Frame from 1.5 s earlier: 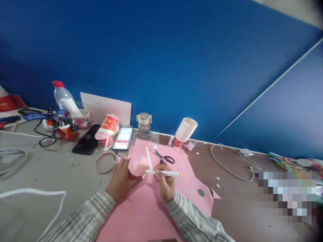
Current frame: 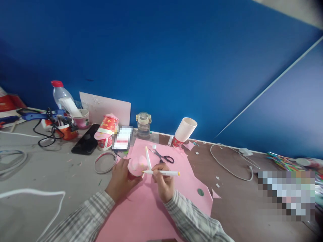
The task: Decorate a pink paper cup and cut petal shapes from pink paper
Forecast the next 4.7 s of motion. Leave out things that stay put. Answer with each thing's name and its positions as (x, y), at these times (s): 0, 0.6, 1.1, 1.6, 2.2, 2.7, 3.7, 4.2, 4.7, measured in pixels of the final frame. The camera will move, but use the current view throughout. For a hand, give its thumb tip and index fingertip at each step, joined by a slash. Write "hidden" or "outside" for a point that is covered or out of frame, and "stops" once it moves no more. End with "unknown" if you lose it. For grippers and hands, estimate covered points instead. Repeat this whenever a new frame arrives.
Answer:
white marker with yellow end: (163, 173) (161, 172) (163, 171) (162, 172) (167, 168) (160, 167) (155, 169) stops
right hand: (155, 170)/(152, 172) (155, 170)/(152, 172) (156, 168)/(153, 171) (156, 168)/(154, 171) (162, 163)/(158, 157) (153, 165)/(153, 157) (145, 170)/(150, 155) stops

